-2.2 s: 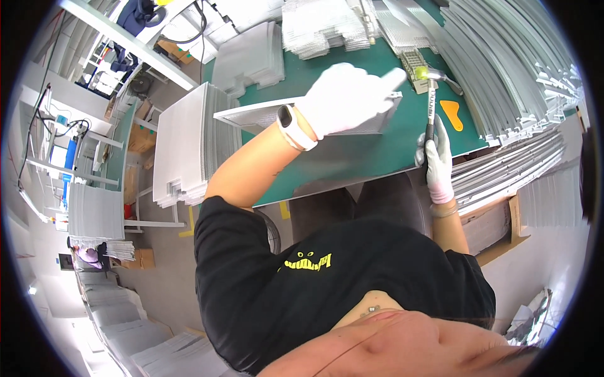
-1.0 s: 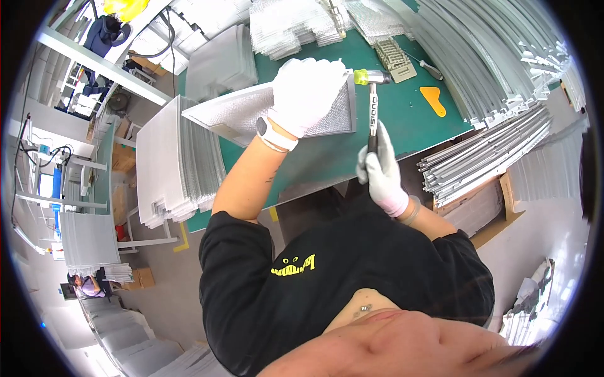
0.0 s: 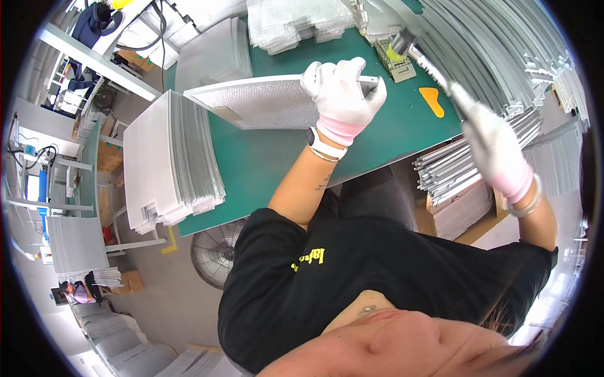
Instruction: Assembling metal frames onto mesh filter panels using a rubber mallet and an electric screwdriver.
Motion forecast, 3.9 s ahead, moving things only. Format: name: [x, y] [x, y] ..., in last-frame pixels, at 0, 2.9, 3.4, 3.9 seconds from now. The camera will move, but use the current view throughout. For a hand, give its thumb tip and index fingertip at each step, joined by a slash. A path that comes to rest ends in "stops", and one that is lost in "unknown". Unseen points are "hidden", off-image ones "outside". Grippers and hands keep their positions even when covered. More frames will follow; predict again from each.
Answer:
rubber mallet with black handle: [444, 82] [396, 114] stops
metal-framed mesh filter panel: [278, 102] [282, 98] [297, 167] [352, 191]
electric screwdriver: hidden outside [378, 2] [369, 32]
left hand: [375, 78]/[363, 62] [376, 90]/[371, 75] [300, 242]/[299, 236] [336, 181]/[326, 174]

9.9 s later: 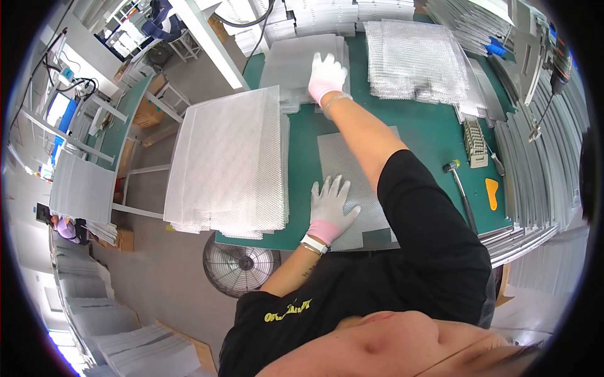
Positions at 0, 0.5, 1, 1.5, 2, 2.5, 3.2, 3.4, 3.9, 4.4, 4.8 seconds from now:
notched silver mesh sheet: [359, 188] [369, 182] [369, 182] hidden hidden hidden hidden hidden hidden hidden hidden
notched fine gray mesh sheet: [300, 66] [323, 67] [366, 180] [371, 184] [368, 183] [382, 187] stops
notched shiny ribbed mesh sheet: [417, 58] [417, 58] [417, 58] [417, 58] [417, 58] [417, 58] [417, 58] [417, 58] [411, 58] [403, 60] [429, 59]
left hand: [357, 207]/[346, 181] [353, 196]/[342, 168] [342, 222]/[317, 201] [342, 209]/[318, 186] [340, 211]/[316, 186] [336, 209]/[328, 182] [344, 206]/[335, 185] [355, 201]/[349, 180] [357, 204]/[353, 185] [377, 127]/[360, 108] [384, 84]/[361, 69]
right hand: [319, 74]/[321, 53] [382, 60]/[382, 30] [412, 216]/[414, 192] [405, 209]/[410, 188] [402, 211]/[407, 191] [426, 168]/[430, 154] [479, 41]/[480, 30] [457, 61]/[453, 48] [451, 42]/[448, 38] [455, 54]/[450, 44] [473, 50]/[473, 36]

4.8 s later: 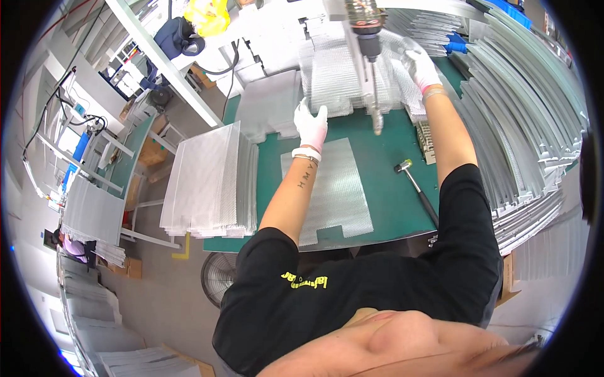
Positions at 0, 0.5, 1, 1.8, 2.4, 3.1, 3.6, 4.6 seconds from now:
notched shiny ribbed mesh sheet: [351, 74] [341, 75] [344, 105] [317, 193] [319, 193] [321, 192] [321, 192] hidden
notched fine gray mesh sheet: [269, 104] [269, 104] [269, 104] [269, 104] [269, 104] [262, 108] [257, 105] [314, 191]
left hand: [321, 106]/[303, 98] [338, 109]/[333, 101] [275, 138]/[302, 123] [302, 223]/[278, 205] [303, 224]/[280, 206] [304, 224]/[295, 204] [304, 223]/[295, 204] [300, 225]/[278, 209]
right hand: [404, 49]/[403, 36] [390, 43]/[388, 38] [399, 126]/[392, 111] [362, 214]/[361, 197] [362, 218]/[362, 202] [282, 112]/[283, 103] [265, 62]/[261, 50] [362, 210]/[362, 193]

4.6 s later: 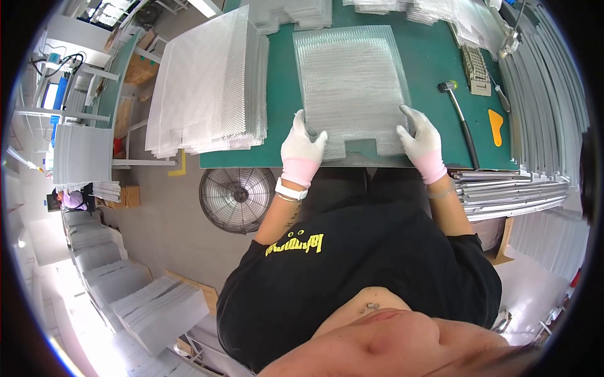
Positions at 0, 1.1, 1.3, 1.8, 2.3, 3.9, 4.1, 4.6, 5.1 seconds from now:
notched silver mesh sheet: hidden [450, 9] [467, 12] [363, 23] [353, 99] [359, 110] stops
olive plastic latch: hidden hidden hidden hidden hidden [481, 83] [459, 115] [373, 210] [364, 189]
left hand: [324, 132]/[298, 109] [324, 127]/[314, 109] [321, 131]/[308, 109] [375, 82]/[381, 52] [328, 146]/[328, 121] [330, 136]/[324, 106] [341, 171]/[331, 142] [362, 207]/[365, 206] [303, 174]/[310, 171]
right hand: [402, 127]/[404, 106] [468, 25]/[473, 22] [491, 4]/[495, 2] [405, 84]/[394, 68] [421, 139]/[446, 94] [478, 86]/[484, 81] [494, 107]/[491, 90] [377, 215]/[369, 196] [367, 192]/[363, 173]

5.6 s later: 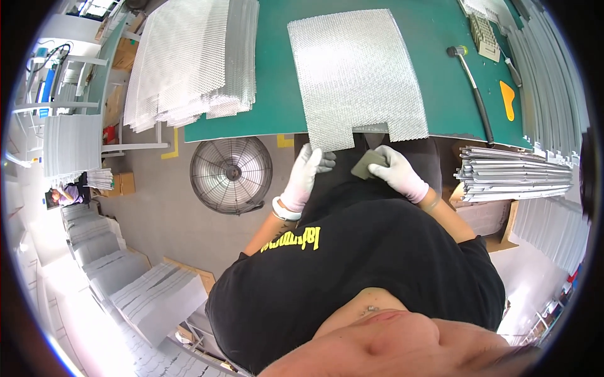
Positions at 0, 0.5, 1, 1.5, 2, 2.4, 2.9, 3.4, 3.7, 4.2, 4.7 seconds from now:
notched silver mesh sheet: [357, 75] [355, 76] [353, 75] [355, 75] [356, 75] [355, 76] [361, 81] [368, 104] [376, 87] [372, 87] [356, 56]
olive plastic latch: [368, 165] [371, 148] [366, 150] [366, 148] [366, 149] [368, 144] [390, 148] [408, 160] [377, 144] [372, 144] [372, 144]
left hand: [318, 147]/[325, 145] [345, 139]/[354, 145] [358, 143]/[364, 148] [357, 143]/[363, 147] [357, 144]/[363, 150] [352, 144]/[364, 142] [392, 129]/[405, 100] [403, 146]/[414, 122] [380, 101]/[389, 85] [320, 56]/[310, 47] [335, 60]/[317, 32]
right hand: [370, 167]/[366, 154] [379, 148]/[370, 140] [394, 134]/[385, 140] [392, 134]/[386, 141] [393, 135]/[391, 138] [391, 139]/[387, 143] [398, 147]/[386, 145] [413, 147]/[406, 143] [374, 168]/[365, 177] [420, 103]/[435, 87] [485, 190]/[483, 195]

